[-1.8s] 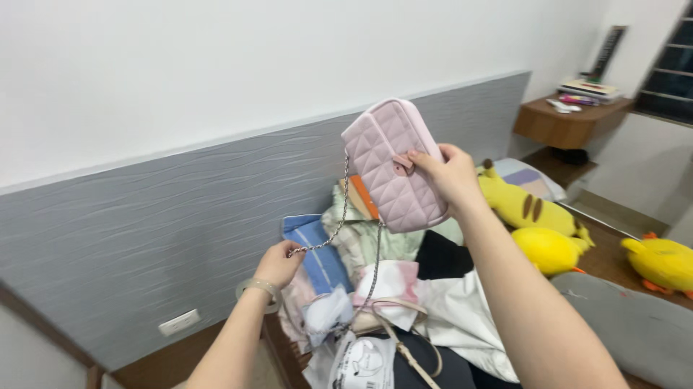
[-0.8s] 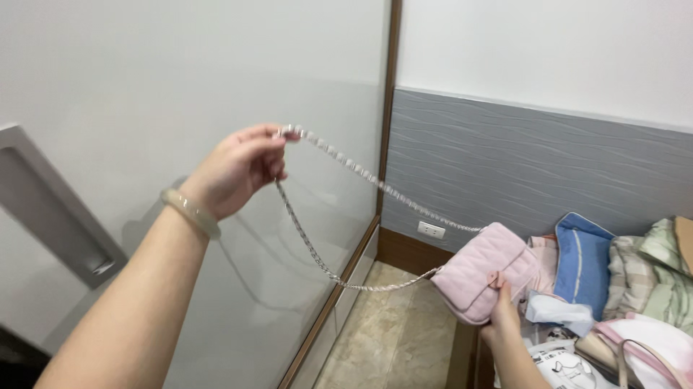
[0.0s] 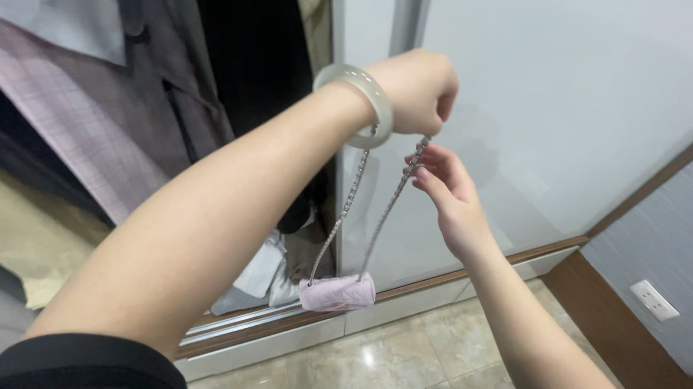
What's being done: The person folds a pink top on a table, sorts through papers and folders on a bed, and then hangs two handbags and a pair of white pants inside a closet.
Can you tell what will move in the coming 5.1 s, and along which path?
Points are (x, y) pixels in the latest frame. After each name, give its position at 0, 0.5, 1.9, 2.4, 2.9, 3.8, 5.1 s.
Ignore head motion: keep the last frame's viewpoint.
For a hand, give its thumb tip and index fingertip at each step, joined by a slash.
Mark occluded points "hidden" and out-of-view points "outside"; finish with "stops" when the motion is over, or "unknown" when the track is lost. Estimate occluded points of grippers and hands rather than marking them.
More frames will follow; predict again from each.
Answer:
pink quilted handbag with chain strap: (338, 293) (244, 314) (99, 351) (75, 380) outside outside outside
black blazer on a hanger: (260, 70) (260, 70) (260, 70) (260, 70) (260, 70) (260, 70) outside
left hand: (427, 119)/(433, 122) (246, 82)/(266, 68) outside outside outside outside outside
right hand: (424, 175)/(419, 151) (236, 167)/(237, 150) (173, 297)/(181, 295) (131, 299)/(133, 311) (23, 208)/(28, 211) outside outside

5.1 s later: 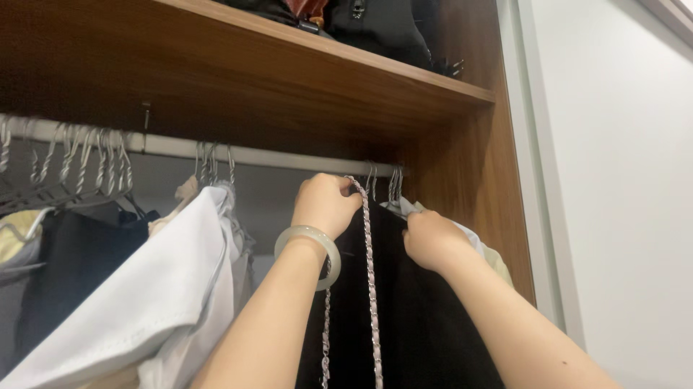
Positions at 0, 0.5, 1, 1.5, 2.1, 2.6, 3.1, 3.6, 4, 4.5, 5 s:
pink quilted handbag with chain strap: (370, 286) (341, 275) (365, 261) (362, 269) (365, 287) outside outside outside stops
black blazer on a hanger: (401, 313) (382, 279) (382, 278) (383, 277) (385, 282) (386, 304) (398, 349) (435, 354) stops
left hand: (357, 196)/(352, 185) (337, 189)/(333, 177) (351, 167)/(351, 163) (347, 170)/(341, 171) (339, 188)/(324, 182) (330, 219)/(318, 208) (365, 267)/(358, 245) (522, 372)/(483, 320) unknown
right hand: (409, 234)/(416, 233) (417, 205)/(415, 206) (416, 229)/(414, 229) (415, 228)/(416, 227) (416, 222)/(422, 227) (424, 211)/(425, 214) (393, 245)/(396, 228) (493, 357)/(490, 346) unknown

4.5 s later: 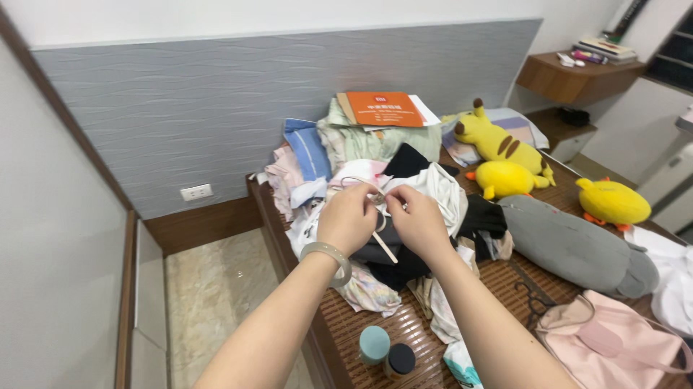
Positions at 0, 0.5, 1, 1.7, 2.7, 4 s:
cream handbag with leather strap: (374, 227) (374, 227) (329, 173) (352, 159) (388, 158) hidden
left hand: (368, 203)/(373, 193) (342, 209)/(343, 199) (340, 223)/(343, 220) (422, 173)/(432, 169) outside unknown
right hand: (387, 199)/(387, 198) (380, 220)/(380, 222) (365, 234)/(366, 239) (384, 241)/(390, 244) (474, 129)/(468, 141) unknown

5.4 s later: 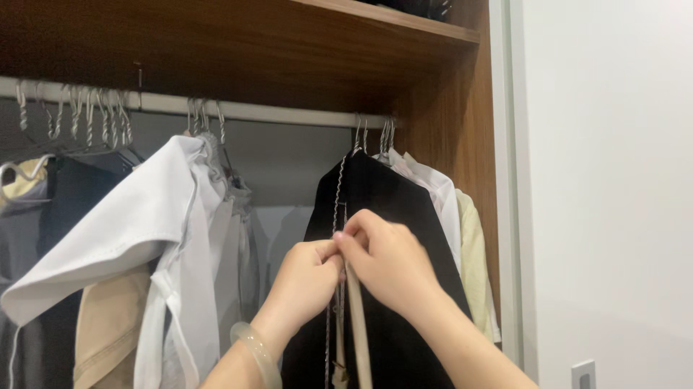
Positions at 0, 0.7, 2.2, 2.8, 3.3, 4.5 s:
cream handbag with leather strap: (355, 319) (337, 292) (404, 271) (377, 291) (420, 282) (400, 297)
black blazer on a hanger: (384, 221) (344, 266) (314, 217) (317, 224) stops
pale yellow shirt on a hanger: (472, 265) (472, 265) (472, 265) (406, 282) (384, 258) (436, 320)
bunch of pink and white clothes on hangers: (435, 205) (435, 205) (346, 184) (373, 187) stops
left hand: (349, 252)/(358, 256) (340, 246)/(337, 244) (388, 216)/(385, 227) (371, 231)/(366, 238) (402, 234)/(401, 245) (389, 206)/(389, 210)
right hand: (347, 232)/(359, 233) (337, 204)/(339, 206) (338, 212)/(329, 213) (412, 200)/(412, 197) (401, 190)/(399, 202) (458, 257)/(459, 266)

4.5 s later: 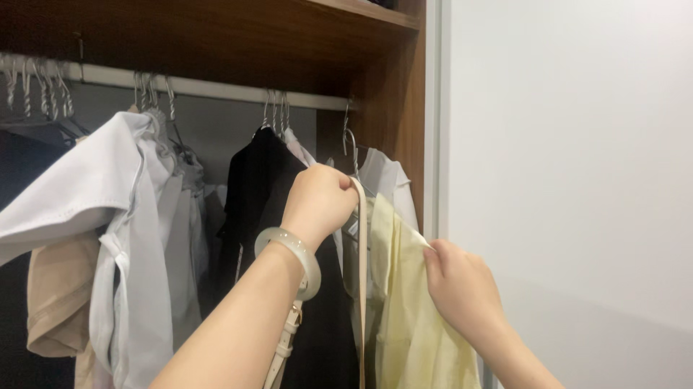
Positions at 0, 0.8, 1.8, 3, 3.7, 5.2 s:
cream handbag with leather strap: (362, 286) (398, 253) (378, 260) (346, 223) (361, 170) (356, 164)
black blazer on a hanger: (260, 205) (260, 205) (260, 205) (260, 205) (260, 205) (315, 253)
pale yellow shirt on a hanger: (412, 308) (434, 288) (410, 263) (380, 228) (384, 239) (399, 259)
bunch of pink and white clothes on hangers: (297, 149) (297, 149) (297, 149) (297, 149) (297, 149) (349, 221)
left hand: (355, 185)/(356, 190) (364, 135)/(355, 139) (338, 249)/(327, 261) (332, 289)/(327, 289) (368, 193)/(359, 181) (327, 182)/(319, 172)
right hand: (430, 244)/(432, 254) (469, 255)/(466, 263) (451, 185)/(441, 191) (398, 160)/(392, 167) (395, 176)/(393, 184) (401, 190)/(396, 193)

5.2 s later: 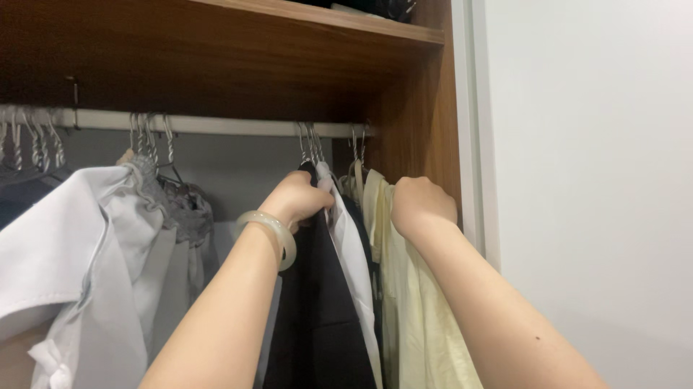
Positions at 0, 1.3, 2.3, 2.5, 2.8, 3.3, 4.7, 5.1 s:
black blazer on a hanger: (314, 292) (353, 277) outside outside hidden hidden hidden hidden
pale yellow shirt on a hanger: (417, 292) (432, 308) (432, 308) (432, 308) hidden hidden hidden hidden
bunch of pink and white clothes on hangers: (349, 259) (387, 238) (492, 266) hidden hidden hidden hidden hidden
left hand: (326, 202)/(316, 190) (363, 192)/(352, 184) outside/(581, 331) outside unknown
right hand: (414, 207)/(408, 211) (394, 188)/(394, 187) (599, 335)/(585, 312) outside unknown

